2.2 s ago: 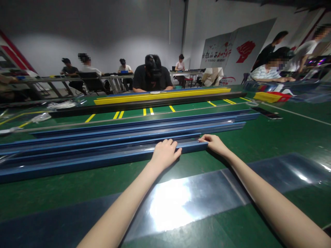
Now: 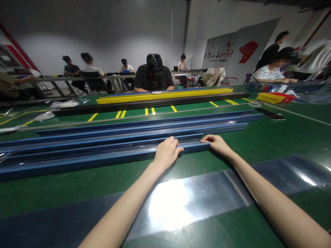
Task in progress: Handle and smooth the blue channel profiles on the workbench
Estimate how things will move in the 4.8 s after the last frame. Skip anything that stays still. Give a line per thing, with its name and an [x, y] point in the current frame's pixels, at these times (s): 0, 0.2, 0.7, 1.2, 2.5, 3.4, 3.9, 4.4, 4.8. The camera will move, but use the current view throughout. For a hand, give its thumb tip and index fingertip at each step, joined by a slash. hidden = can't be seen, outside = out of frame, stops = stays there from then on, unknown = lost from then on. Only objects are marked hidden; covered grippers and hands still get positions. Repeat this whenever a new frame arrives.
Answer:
long blue channel profile with clear film: [112, 156] [112, 156] [111, 157] [113, 156] [112, 157] [110, 158] [107, 159] [102, 159] [97, 160]
left hand: [182, 148]/[178, 148] [182, 149]/[177, 148] [182, 149]/[177, 148] [182, 149]/[176, 148] [182, 150]/[176, 148] [180, 152]/[174, 148] [160, 155]/[159, 152] [158, 155]/[156, 153] [159, 156]/[152, 152]
right hand: [201, 141]/[202, 143] [201, 141]/[202, 143] [202, 140]/[202, 143] [204, 138]/[203, 142] [194, 140]/[197, 144] [189, 147]/[193, 148] stops

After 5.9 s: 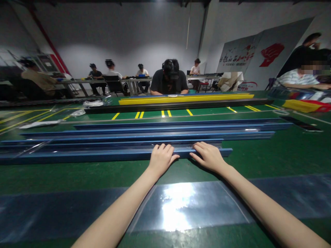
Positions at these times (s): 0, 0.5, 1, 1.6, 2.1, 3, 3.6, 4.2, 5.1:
right hand: [191, 154]/[195, 153] [192, 155]/[192, 152] [192, 155]/[190, 149] [192, 155]/[190, 149] [192, 155]/[190, 149] [191, 154]/[193, 153] [191, 154]/[195, 154] [191, 154]/[195, 154] [200, 152]/[204, 154]

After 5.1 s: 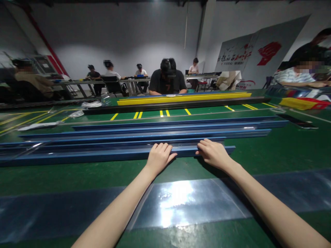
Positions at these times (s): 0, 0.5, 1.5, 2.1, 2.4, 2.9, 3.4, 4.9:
long blue channel profile with clear film: [123, 155] [124, 155] [124, 155] [126, 154] [130, 153] stops
right hand: [198, 151]/[201, 152] [197, 152]/[203, 151] [191, 153]/[195, 151] [194, 150]/[197, 151] [205, 149]/[207, 150] [202, 150]/[206, 150] [193, 151]/[192, 147] [189, 153]/[188, 147]

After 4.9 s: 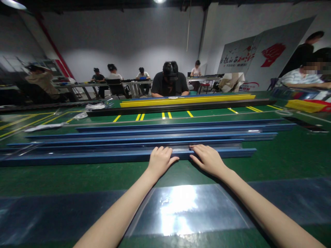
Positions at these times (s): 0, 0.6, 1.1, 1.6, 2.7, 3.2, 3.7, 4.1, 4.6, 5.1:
long blue channel profile with clear film: [133, 156] [134, 156] [134, 156] [135, 156] [133, 155] [133, 155] [139, 154] [139, 155] [142, 155] [146, 154]
left hand: [179, 158]/[170, 156] [179, 158]/[170, 155] [179, 159]/[171, 155] [179, 159]/[171, 154] [179, 158]/[169, 154] [179, 158]/[173, 154] [178, 157]/[171, 152] [178, 157]/[170, 153] [179, 157]/[174, 150] [178, 157]/[171, 152]
right hand: [192, 156]/[190, 150] [192, 156]/[189, 150] [192, 156]/[190, 150] [192, 156]/[190, 150] [191, 153]/[193, 155] [193, 152]/[195, 154] [209, 151]/[210, 153] [193, 154]/[198, 152] [196, 151]/[200, 154] [205, 152]/[209, 153]

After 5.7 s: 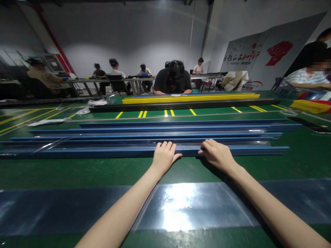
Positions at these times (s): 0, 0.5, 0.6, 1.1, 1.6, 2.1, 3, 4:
right hand: [200, 149]/[204, 151] [205, 151]/[209, 151] [203, 152]/[207, 151] [199, 154]/[198, 148] [200, 154]/[198, 147] [200, 154]/[197, 147] [200, 154]/[198, 147] [192, 154]/[193, 151]

